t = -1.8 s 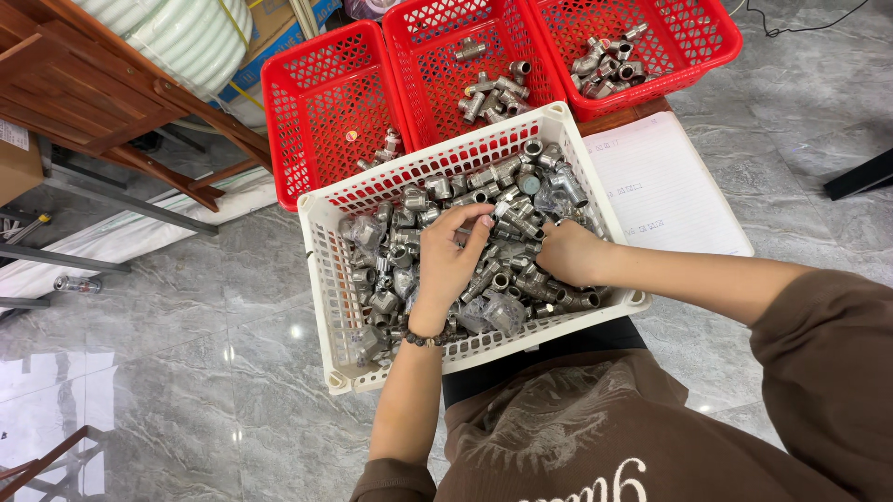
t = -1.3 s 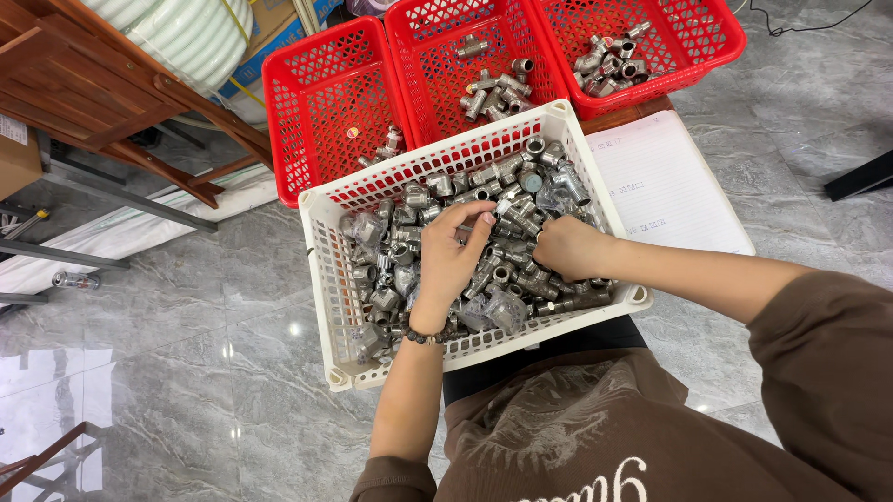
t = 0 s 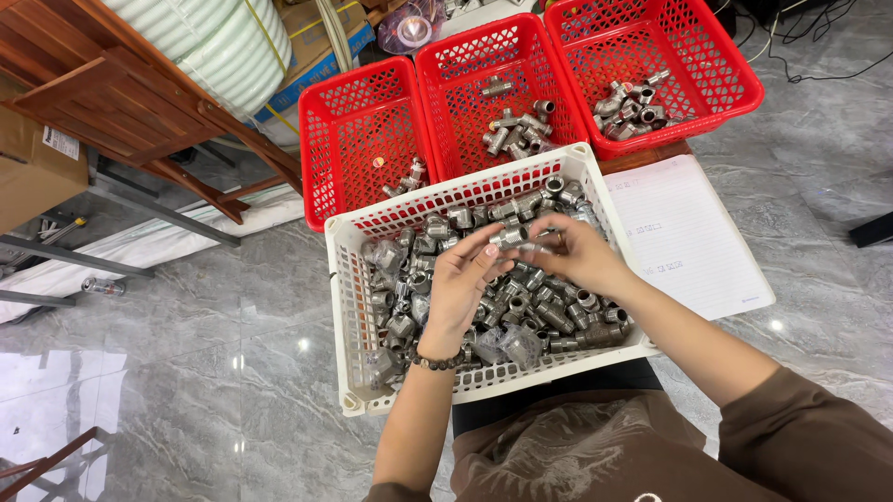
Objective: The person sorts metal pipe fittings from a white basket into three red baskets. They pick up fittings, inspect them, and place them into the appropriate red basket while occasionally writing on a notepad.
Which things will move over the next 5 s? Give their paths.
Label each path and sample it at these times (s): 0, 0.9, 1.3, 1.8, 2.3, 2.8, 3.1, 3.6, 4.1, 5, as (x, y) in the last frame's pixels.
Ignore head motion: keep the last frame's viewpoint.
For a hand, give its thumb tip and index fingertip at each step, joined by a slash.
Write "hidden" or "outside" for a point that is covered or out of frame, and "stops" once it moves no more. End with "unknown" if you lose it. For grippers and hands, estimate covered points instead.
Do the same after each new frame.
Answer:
short straight metal pipe fitting: (508, 238) (508, 256) (509, 250) (506, 243) (513, 260) (524, 245) (520, 244) (524, 229) (679, 79) (673, 94)
left hand: (494, 249)/(497, 227) (495, 256)/(502, 232) (492, 256)/(498, 231) (498, 259)/(487, 237) (520, 267)/(506, 250) (513, 263)/(514, 252) (502, 259)/(501, 239) (503, 254)/(501, 231) (497, 253)/(502, 242) (482, 244)/(489, 235)
right hand: (525, 258)/(521, 242) (506, 267)/(504, 245) (511, 265)/(514, 243) (524, 253)/(521, 227) (516, 247)/(499, 240) (533, 236)/(526, 222) (530, 247)/(530, 227) (531, 232)/(533, 212) (666, 78)/(681, 79) (548, 202)/(537, 191)

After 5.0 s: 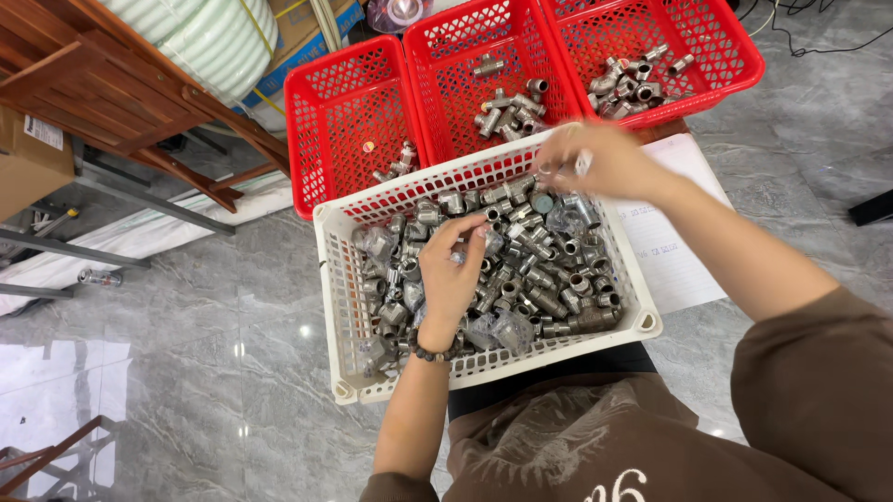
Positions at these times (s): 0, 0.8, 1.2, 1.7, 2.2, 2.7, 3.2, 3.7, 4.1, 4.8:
short straight metal pipe fitting: hidden hidden (480, 211) (473, 212) (476, 219) (481, 230) (481, 212) (483, 227) (473, 228) (478, 214)
left hand: (478, 226)/(484, 217) (472, 226)/(478, 217) (458, 220)/(469, 210) (468, 226)/(459, 206) (479, 231)/(460, 212) (491, 234)/(472, 228) (470, 230)/(457, 207) (477, 232)/(474, 204) (463, 228)/(464, 203) (466, 223)/(462, 205)
right hand: (544, 183)/(533, 171) (539, 278)/(529, 275) (496, 212)/(493, 190) (488, 216)/(482, 194) (484, 214)/(475, 197) (489, 223)/(471, 209) (491, 220)/(491, 185) (479, 244)/(477, 219) (480, 245)/(477, 249) (489, 224)/(489, 202)

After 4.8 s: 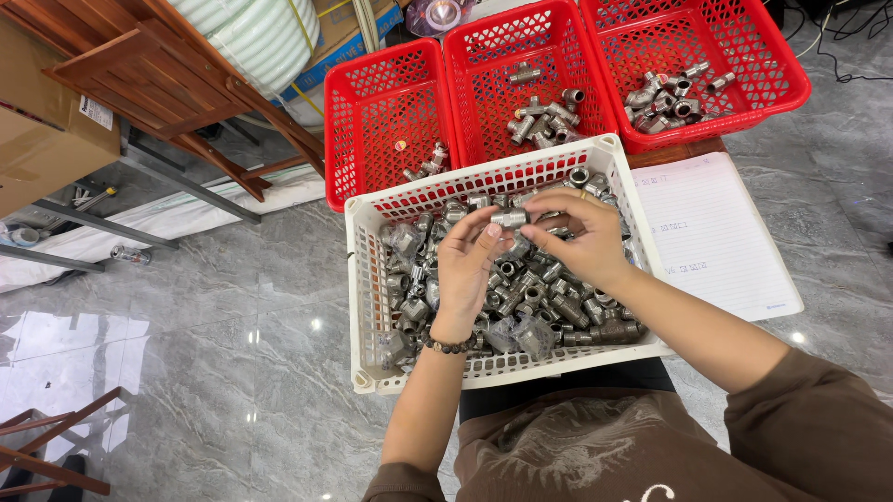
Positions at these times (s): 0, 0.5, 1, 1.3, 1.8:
short straight metal pipe fitting: (509, 219) (507, 229) (553, 162) (673, 59) hidden
left hand: (496, 227)/(493, 209) (515, 238)/(497, 218) (493, 232)/(488, 213) (489, 231)/(491, 219) (484, 220)/(486, 211)
right hand: (520, 230)/(521, 208) (516, 227)/(506, 206) (572, 160)/(564, 150) (673, 66)/(677, 60) (681, 99)/(712, 98)

